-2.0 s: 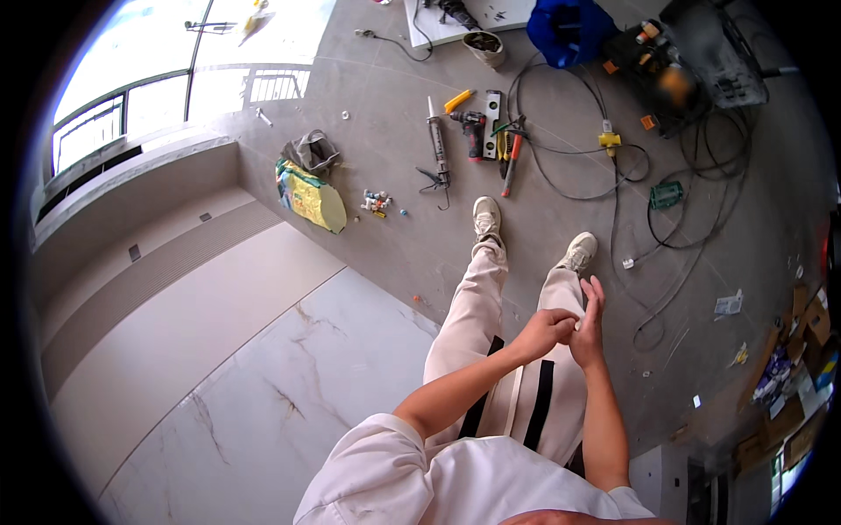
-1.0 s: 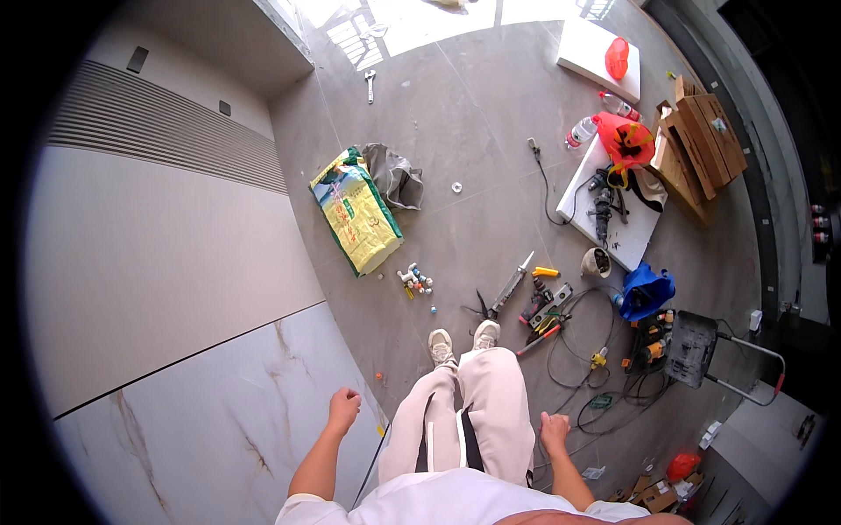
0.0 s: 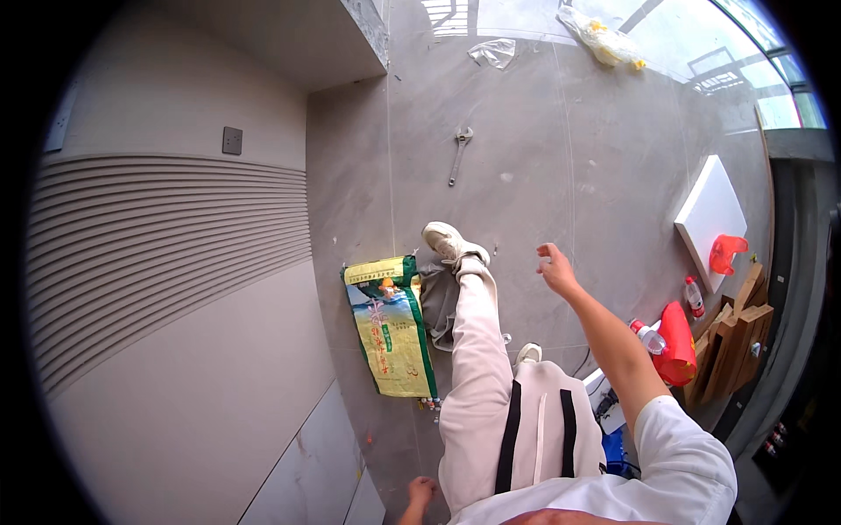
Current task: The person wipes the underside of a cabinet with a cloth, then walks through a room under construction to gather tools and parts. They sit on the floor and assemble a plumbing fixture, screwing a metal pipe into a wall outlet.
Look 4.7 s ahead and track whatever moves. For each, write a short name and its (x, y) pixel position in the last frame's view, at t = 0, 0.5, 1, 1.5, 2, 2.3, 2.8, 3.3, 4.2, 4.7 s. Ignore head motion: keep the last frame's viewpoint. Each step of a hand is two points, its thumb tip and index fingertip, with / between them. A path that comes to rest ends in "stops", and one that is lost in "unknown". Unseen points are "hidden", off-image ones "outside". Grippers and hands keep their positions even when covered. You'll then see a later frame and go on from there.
adjustable steel wrench: (459, 156) (459, 153) (447, 114) (485, 184) (420, 397) (428, 513) outside outside outside outside
left hand: (432, 479)/(433, 478) (442, 456)/(445, 457) (610, 453)/(613, 455) (653, 386)/(655, 384) (579, 472)/(582, 468) (535, 486)/(539, 482) outside outside outside outside
right hand: (545, 263)/(542, 251) (459, 169)/(479, 155) (462, 132)/(457, 119) (495, 190)/(488, 177) (437, 386)/(433, 380) (396, 454)/(393, 450) outside outside outside outside

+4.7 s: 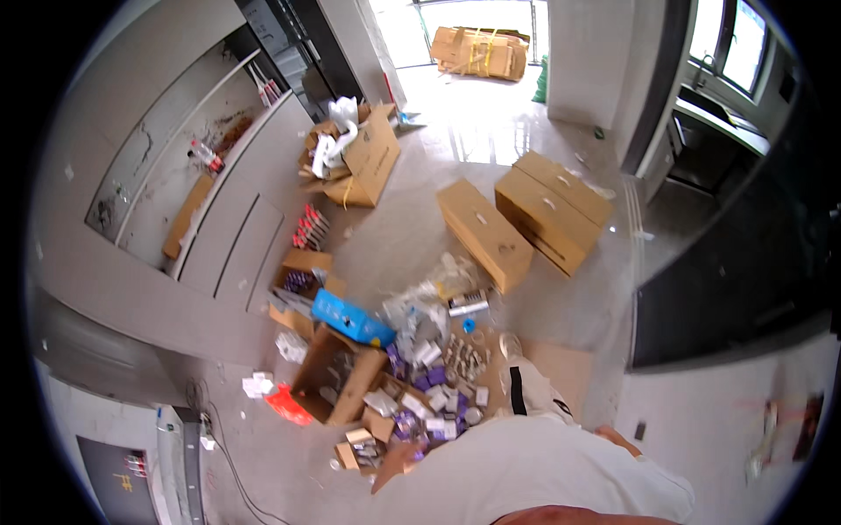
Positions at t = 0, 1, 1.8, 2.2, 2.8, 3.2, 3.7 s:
adjustable steel wrench: (388, 417) (339, 226) (388, 120) (428, 119) (441, 237) (472, 286) (478, 287)
left hand: (424, 439)/(414, 442) (342, 231)/(336, 233) (378, 124)/(376, 118) (422, 124)/(419, 118) (434, 243)/(428, 235) (466, 291)/(462, 293) (469, 292)/(468, 295)
right hand: (590, 437)/(589, 438) (470, 230)/(472, 240) (395, 173)/(394, 193) (365, 211)/(363, 221) (407, 310)/(410, 311) (465, 350)/(472, 356) (463, 371)/(471, 373)

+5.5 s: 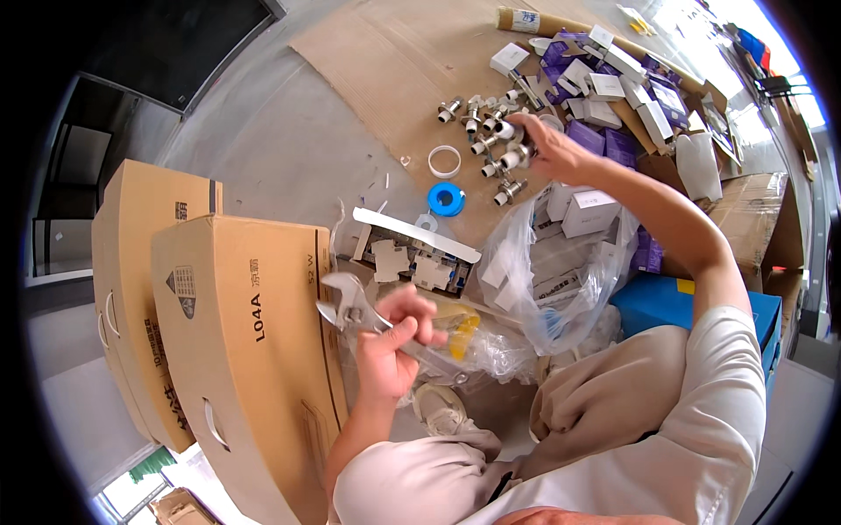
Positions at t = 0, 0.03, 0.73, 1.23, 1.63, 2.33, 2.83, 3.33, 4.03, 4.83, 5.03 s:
adjustable steel wrench: (380, 324) (387, 328) (399, 308) (384, 330) (375, 328) (364, 320) outside hidden hidden hidden hidden
angle valve with white-taped thread: (506, 129) (496, 137) (413, 255) (408, 296) (402, 305) (404, 300) outside hidden hidden hidden hidden
angle valve with white-taped thread: (518, 156) (500, 166) (408, 288) (398, 326) (391, 332) (390, 323) outside hidden hidden hidden hidden
angle valve with white-taped thread: hidden hidden (515, 123) (515, 124) (519, 115) (566, 76) (653, 15) hidden hidden hidden hidden
long chrome valve with blue cap: (524, 91) (524, 91) (524, 91) (524, 91) (524, 91) (519, 85) outside hidden hidden hidden hidden
left hand: (410, 324)/(410, 292) (410, 320)/(406, 281) (427, 311)/(403, 243) (417, 358)/(392, 270) (396, 344)/(385, 280) (406, 342)/(388, 276) outside unknown
right hand: (531, 166)/(509, 122) (521, 175)/(498, 130) (450, 296)/(427, 224) (529, 123)/(515, 116) (530, 115)/(521, 104) (526, 99)/(538, 95) (610, 57)/(624, 46) unknown

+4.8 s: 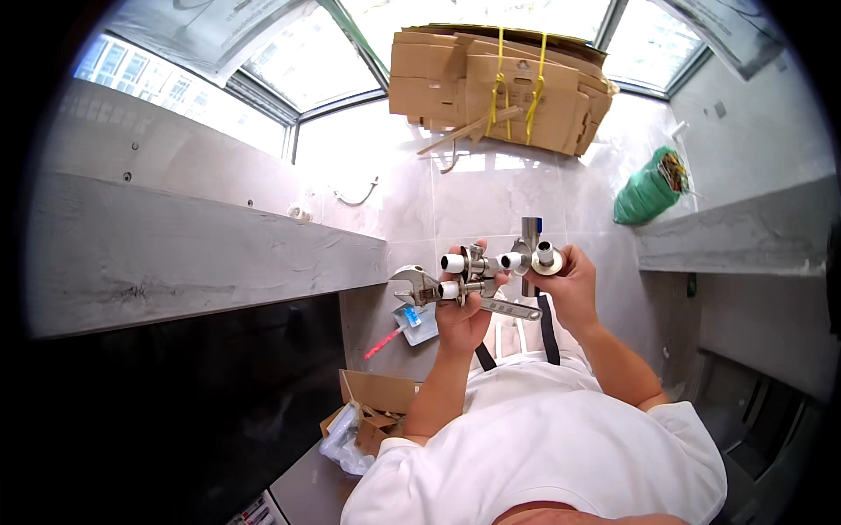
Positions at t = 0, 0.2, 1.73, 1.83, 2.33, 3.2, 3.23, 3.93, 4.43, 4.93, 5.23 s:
adjustable steel wrench: (468, 299) (403, 207) (314, 187) (318, 183) (313, 186) (309, 187) (309, 188) (303, 177) (311, 182) stops
angle valve with white-taped thread: (469, 264) (405, 176) (310, 177) (314, 174) (307, 179) (306, 180) (305, 181) (300, 168) (303, 152) (320, 149) (320, 147)
angle valve with white-taped thread: (464, 290) (389, 175) (300, 180) (305, 178) (301, 181) (297, 179) (297, 179) (291, 171) (294, 176) (305, 173) (303, 171)
angle valve with white-taped thread: (547, 259) (496, 165) (314, 144) (318, 146) (324, 160) (316, 146) (316, 147) (309, 142) stops
long chrome valve with blue cap: (528, 255) (471, 153) (304, 150) (308, 152) (312, 164) stops
left hand: (475, 299)/(452, 248) (406, 202)/(391, 165) (316, 176)/(311, 178) (319, 173)/(313, 175) (312, 177)/(306, 179) (311, 179)/(304, 183) (311, 179)/(303, 182) (303, 169)/(296, 172) (306, 176)/(308, 177) (319, 175)/(313, 183) (318, 177)/(312, 185)
right hand: (524, 269)/(552, 267) (476, 178)/(501, 172) (321, 146)/(320, 138) (324, 148)/(323, 140) (327, 159)/(328, 153) (321, 147)/(320, 141) (321, 147)/(320, 141) (303, 169)/(302, 166) (306, 155)/(308, 150) (322, 151)/(321, 146) (322, 151)/(321, 145)

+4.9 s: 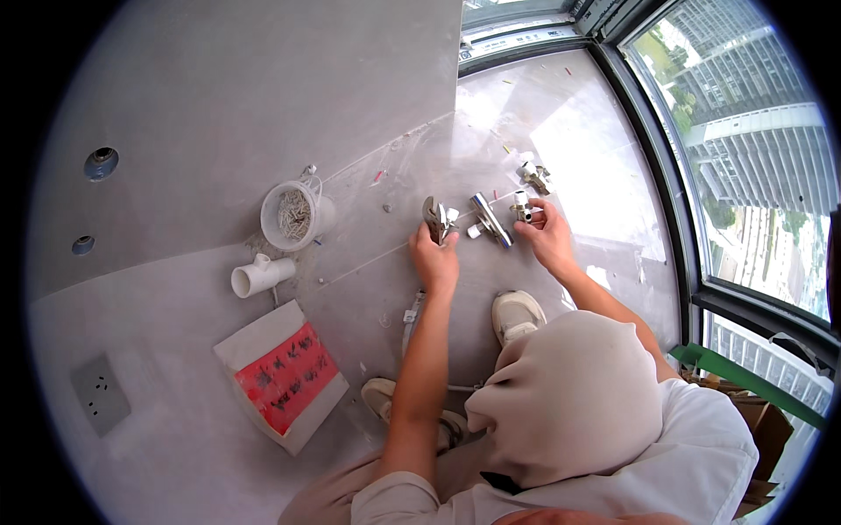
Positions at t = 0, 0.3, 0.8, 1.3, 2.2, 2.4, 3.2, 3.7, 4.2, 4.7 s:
adjustable steel wrench: (434, 230) (431, 239) (422, 257) (417, 271) stops
angle valve with white-taped thread: (523, 209) (527, 209) (526, 192) (202, 184) (134, 279) (130, 288) (114, 297) (117, 287) (117, 273) (94, 257)
left hand: (456, 237)/(431, 223) (450, 243)/(422, 232) (430, 259)/(402, 250) (269, 251)/(255, 247) (162, 277)/(123, 292) (159, 278)/(121, 300) (138, 311)/(108, 286) (135, 303)/(109, 275) (136, 291)/(111, 270) (111, 280)/(97, 258)
right hand: (520, 225)/(532, 203) (521, 224)/(535, 205) (519, 204)/(527, 181) (222, 223)/(202, 173) (144, 304)/(128, 250) (140, 323)/(121, 259) (122, 327)/(109, 273) (129, 309)/(111, 266) (125, 303)/(147, 268) (102, 284)/(134, 274)

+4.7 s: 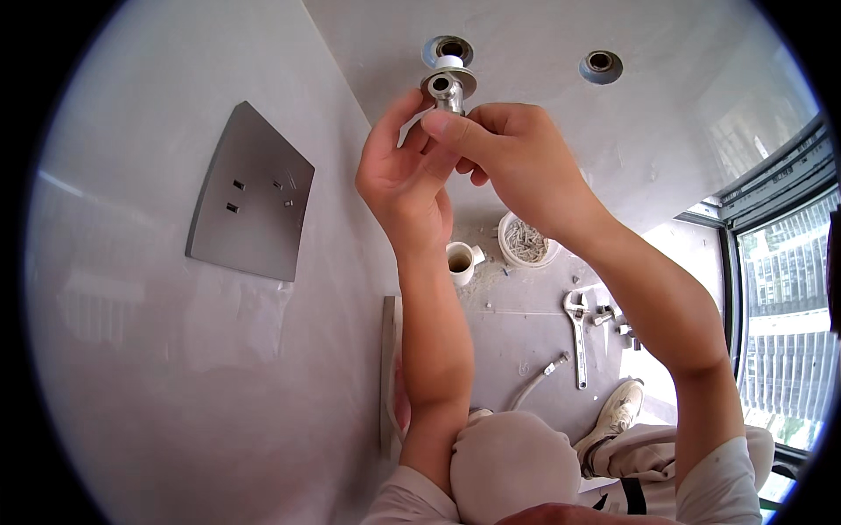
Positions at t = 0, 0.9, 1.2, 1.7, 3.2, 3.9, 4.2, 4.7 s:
angle valve with white-taped thread: (447, 89) (453, 64) (453, 66) (456, 68) (469, 94) (472, 95) (472, 96) (461, 102)
left hand: (455, 136)/(426, 92) (447, 107)/(430, 86) (441, 110)/(421, 91) (456, 113)/(417, 88) (479, 123)/(420, 91) (470, 138)/(417, 98) (478, 137)/(421, 96) (466, 135)/(419, 103)
right hand: (439, 122)/(459, 162) (440, 86)/(454, 140) (443, 84)/(449, 140) (447, 77)/(476, 120) (496, 87)/(450, 111) (455, 96)/(490, 142) (477, 74)/(450, 107) (478, 83)/(434, 89)

